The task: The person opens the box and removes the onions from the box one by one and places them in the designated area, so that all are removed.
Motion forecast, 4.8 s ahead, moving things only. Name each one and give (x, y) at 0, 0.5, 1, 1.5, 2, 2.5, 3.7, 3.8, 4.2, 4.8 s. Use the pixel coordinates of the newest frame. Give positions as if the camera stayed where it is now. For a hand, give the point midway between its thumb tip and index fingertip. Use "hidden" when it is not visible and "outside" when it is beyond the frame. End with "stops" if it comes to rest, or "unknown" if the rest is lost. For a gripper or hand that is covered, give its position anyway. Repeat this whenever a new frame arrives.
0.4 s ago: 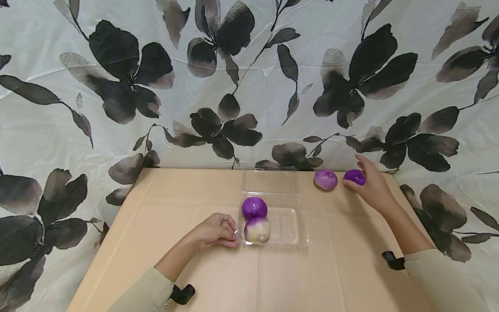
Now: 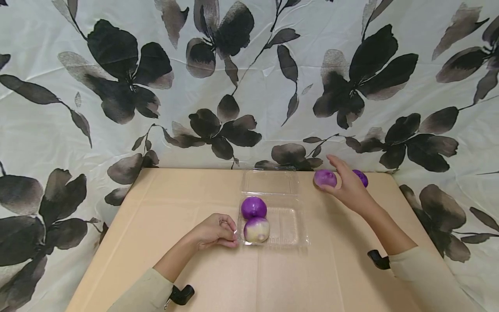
white and purple onion: (257, 230) (257, 230) (257, 230) (257, 230) (257, 230) (257, 227) (275, 209) (280, 205) (300, 194) (317, 189)
right hand: (324, 172) (293, 183) (273, 205) (261, 222) (252, 233) (250, 233) (272, 213) (277, 209) (297, 198) (315, 191)

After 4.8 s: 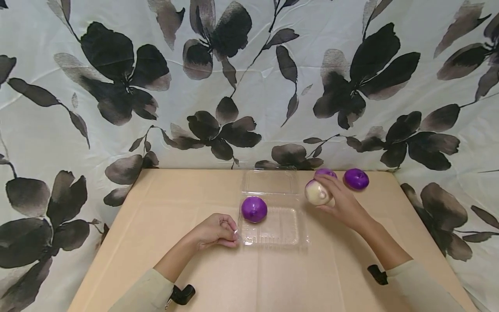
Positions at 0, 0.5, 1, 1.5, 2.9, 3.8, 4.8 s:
white and purple onion: (317, 192) (327, 195) (328, 201) (330, 203) stops
right hand: (315, 194) (327, 196) (328, 201) (330, 201) (331, 203) (330, 190) (273, 200)

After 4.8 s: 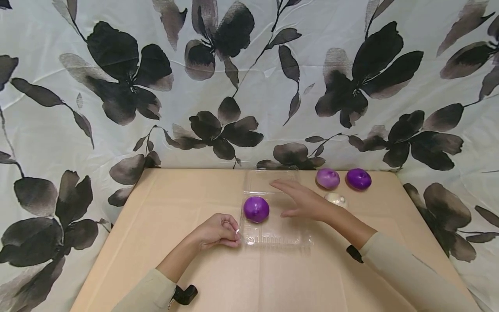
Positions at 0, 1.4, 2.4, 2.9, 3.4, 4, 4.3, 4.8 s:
large glossy purple onion: (257, 210) (255, 210) (260, 205) (275, 199) (293, 190) (325, 187) (337, 187) (357, 190)
right hand: (275, 200) (251, 213) (255, 210) (271, 203) (289, 193) (321, 188) (335, 188) (355, 189)

